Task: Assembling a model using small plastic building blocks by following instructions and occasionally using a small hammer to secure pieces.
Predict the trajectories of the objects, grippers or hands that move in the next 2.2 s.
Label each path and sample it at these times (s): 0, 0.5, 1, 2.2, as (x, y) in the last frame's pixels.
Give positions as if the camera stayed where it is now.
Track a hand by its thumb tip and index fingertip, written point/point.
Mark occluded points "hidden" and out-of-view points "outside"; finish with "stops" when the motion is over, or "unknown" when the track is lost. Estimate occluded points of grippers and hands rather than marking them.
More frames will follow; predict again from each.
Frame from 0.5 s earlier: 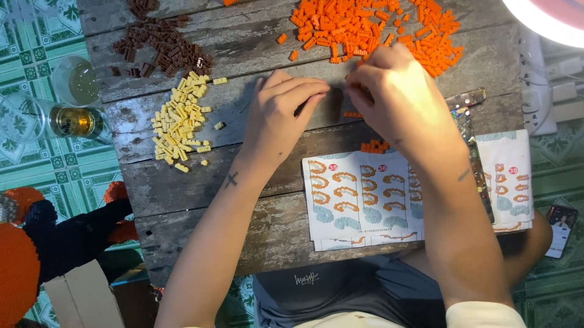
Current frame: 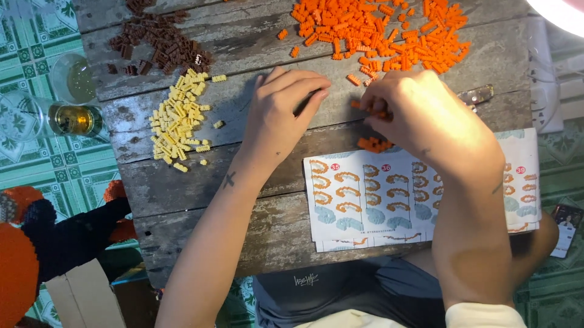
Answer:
curved orange block assembly: (376, 130) (350, 140) (334, 162) (331, 169)
left hand: (327, 92)/(328, 83) (318, 113)/(314, 135) (320, 168)/(316, 173) (314, 176)/(311, 178)
right hand: (375, 119)/(368, 110) (350, 133)/(345, 117) (332, 145)/(324, 136) (341, 145)/(347, 147)

